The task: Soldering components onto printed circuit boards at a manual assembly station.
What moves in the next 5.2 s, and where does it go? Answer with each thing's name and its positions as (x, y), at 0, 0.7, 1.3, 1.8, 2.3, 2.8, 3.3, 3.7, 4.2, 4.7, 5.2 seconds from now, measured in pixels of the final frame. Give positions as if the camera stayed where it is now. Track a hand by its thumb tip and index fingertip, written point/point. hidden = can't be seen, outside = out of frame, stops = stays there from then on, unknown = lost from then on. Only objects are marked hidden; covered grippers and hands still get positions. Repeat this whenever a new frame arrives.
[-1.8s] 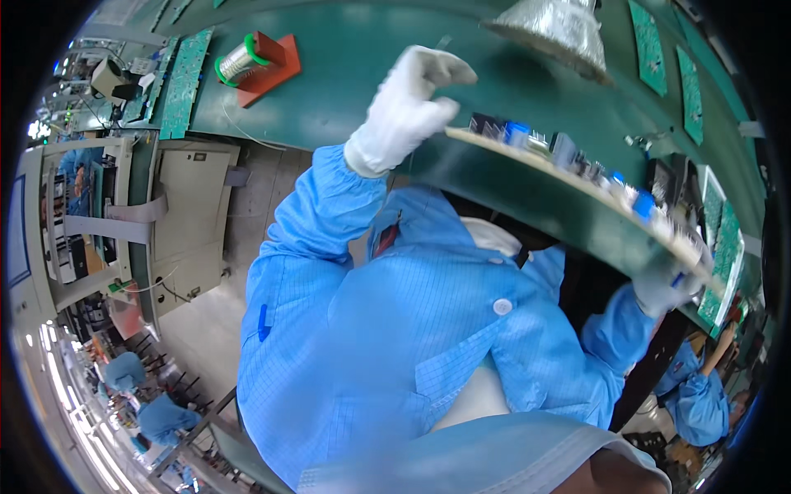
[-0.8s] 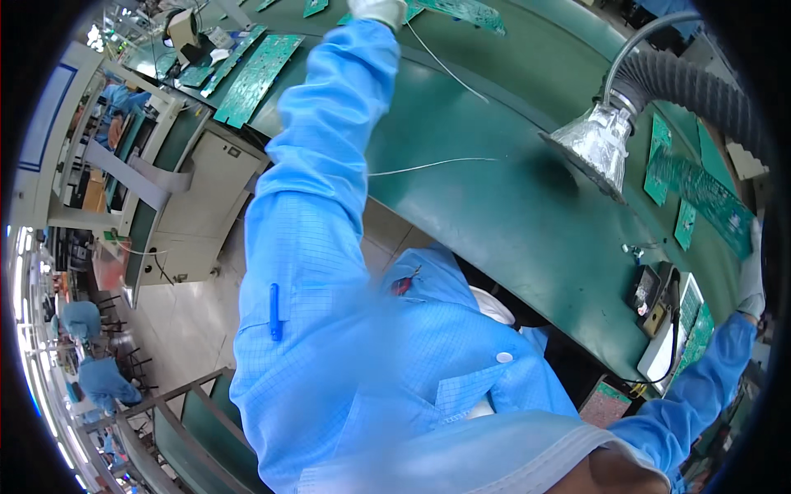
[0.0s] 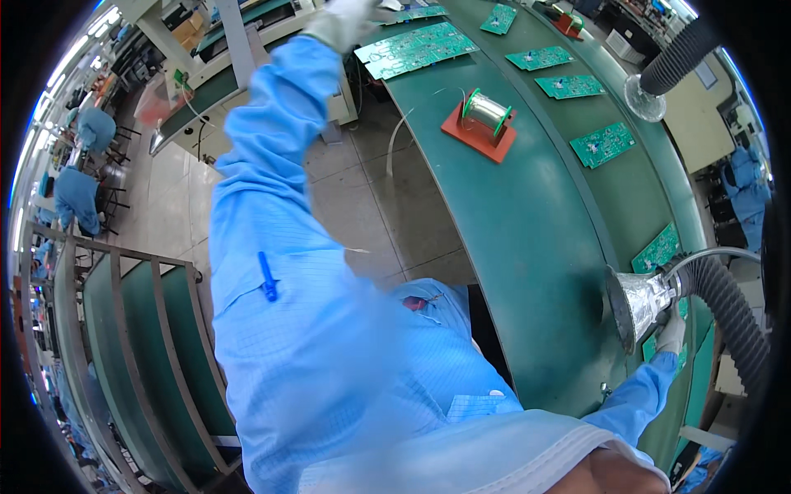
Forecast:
green circuit board: hidden hidden hidden (357, 5) (354, 2) (377, 30) (575, 371) (570, 428) (547, 393) (548, 361) (561, 395)
solder wire strand: (393, 142) (388, 138) (466, 117) (456, 199) (460, 186) (378, 119) (400, 336) (586, 382) (541, 357) (530, 327) (549, 349)
small red and white sticker: hidden hidden hidden hidden hidden hidden (519, 399) (519, 399) (519, 399) (513, 388) (561, 421)
left hand: outside/(384, 7) (265, 75)/(263, 71) (348, 28)/(333, 35) (354, 15)/(339, 21) (350, 20)/(345, 16) (328, 48)/(321, 40) (518, 317)/(518, 272) (543, 411)/(557, 382) (505, 397)/(514, 367) (505, 370)/(509, 342) (520, 358)/(527, 346)
right hand: (678, 305)/(667, 307) (639, 392)/(628, 387) (503, 358)/(535, 321) (523, 365)/(538, 357) (524, 378)/(541, 371) (508, 347)/(535, 319) (575, 407)/(584, 367) (581, 448)/(604, 441) (504, 434)/(518, 444) (500, 401)/(510, 402) (584, 452)/(590, 454)

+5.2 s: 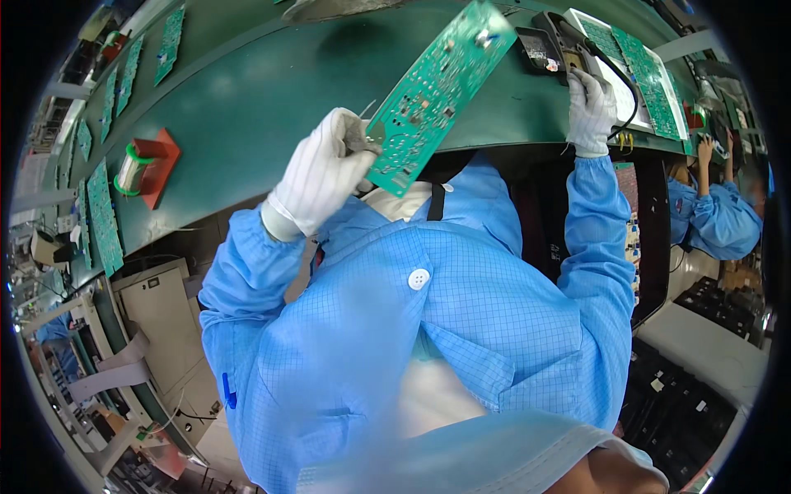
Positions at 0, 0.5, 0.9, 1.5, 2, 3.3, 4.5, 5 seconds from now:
green circuit board: (439, 96) (418, 67) (417, 69) (411, 63) (409, 64) (412, 66) (149, 50) (146, 57)
double green circuit board panel: (645, 82) (645, 82) (645, 82) (645, 82) (645, 82) (645, 82) (645, 82) (675, 80)
soldering iron: (590, 47) (590, 47) (590, 47) (590, 47) (461, 132) (514, 96) (590, 56) (590, 56)
solder wire strand: (367, 109) (341, 46) (341, 47) (304, 152) (304, 160) hidden hidden (213, 199)
small red and white sticker: (498, 99) (552, 70) stops
left hand: (369, 151)/(357, 140) (352, 75)/(337, 77) (350, 74)/(338, 79) (354, 69)/(343, 75) (356, 68)/(344, 77) (356, 73)/(344, 77) (165, 60)/(157, 60) (123, 116)/(115, 105)
right hand: (568, 75)/(574, 68) (557, 85)/(558, 74) (549, 102)/(559, 77) (618, 68)/(624, 64) (448, 130)/(445, 112) (511, 93)/(514, 82) (678, 148)/(673, 158) (698, 126)/(705, 127)

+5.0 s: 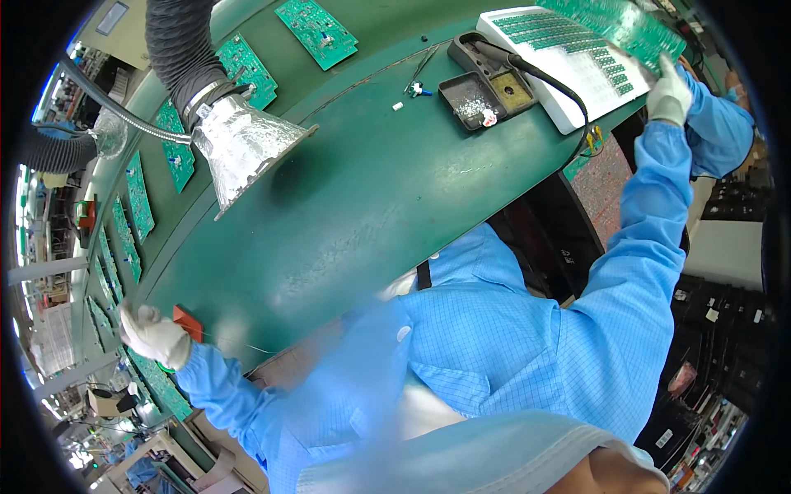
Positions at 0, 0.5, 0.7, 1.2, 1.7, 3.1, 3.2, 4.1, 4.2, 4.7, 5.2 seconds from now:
double green circuit board panel: (614, 25) (511, 136) (478, 226) (350, 233) (325, 231) stops
solder wire strand: (247, 346) (269, 276) (302, 197) hidden hidden (334, 205) (332, 199) (330, 185) (330, 183) (323, 185) (376, 198)
blue-shaft potentiometer: hidden hidden hidden hidden hidden (366, 176) (366, 176) (350, 192) (346, 164) (333, 170) hidden
left hand: (137, 309)/(123, 301) (218, 286)/(186, 269) (376, 256)/(325, 226) (255, 288)/(245, 284) (224, 288)/(218, 298) (368, 237)/(329, 226) (362, 231)/(327, 221) (338, 212)/(323, 207) (336, 212)/(324, 206) (331, 215)/(318, 208) (364, 225)/(362, 210)
right hand: (657, 66)/(663, 61) outside (372, 232)/(362, 178) (574, 30)/(576, 24) (569, 41)/(574, 41) (373, 150)/(359, 143) (373, 152)/(358, 143) (356, 192)/(336, 177) (349, 172)/(351, 161) (344, 175)/(339, 167) (340, 173)/(339, 157)

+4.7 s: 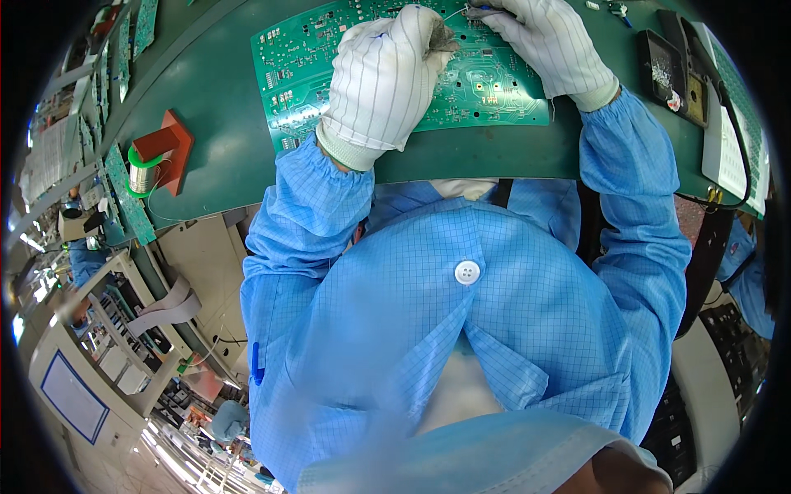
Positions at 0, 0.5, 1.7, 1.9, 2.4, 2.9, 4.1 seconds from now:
soldering iron: (709, 68) (709, 68) (717, 106) (710, 167) (595, 153) (588, 125) (581, 119)
solder wire strand: (455, 15) (517, 73) (460, 65) hidden hidden hidden hidden
blue-shaft potentiometer: (476, 7) hidden (498, 32) stops
blue-shaft potentiometer: hidden (496, 88) (510, 110) stops
left hand: (441, 56)/(431, 38) (479, 92)/(494, 75) (411, 78)/(417, 64) (426, 35)/(435, 19) outside outside (480, 12)/(463, 3)
right hand: (483, 22)/(480, 10) (476, 16)/outside (727, 129)/(735, 117) (694, 146)/(705, 136) (568, 131)/(583, 122) (551, 105)/(569, 89) (546, 103)/(563, 85)

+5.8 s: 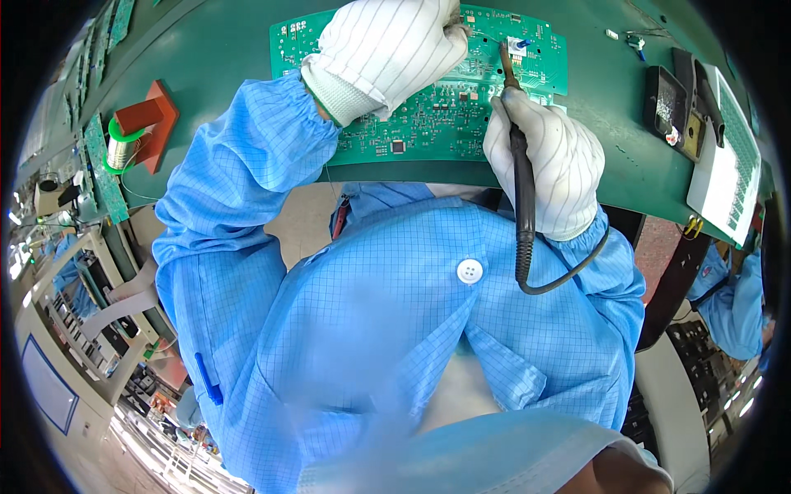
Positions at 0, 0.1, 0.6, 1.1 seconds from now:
solder wire strand: (482, 35) (486, 36) (494, 40) (517, 18)
left hand: (456, 27)/(438, 21) (460, 28)/(442, 22) (471, 33)/(455, 22) (492, 24)/(476, 11)

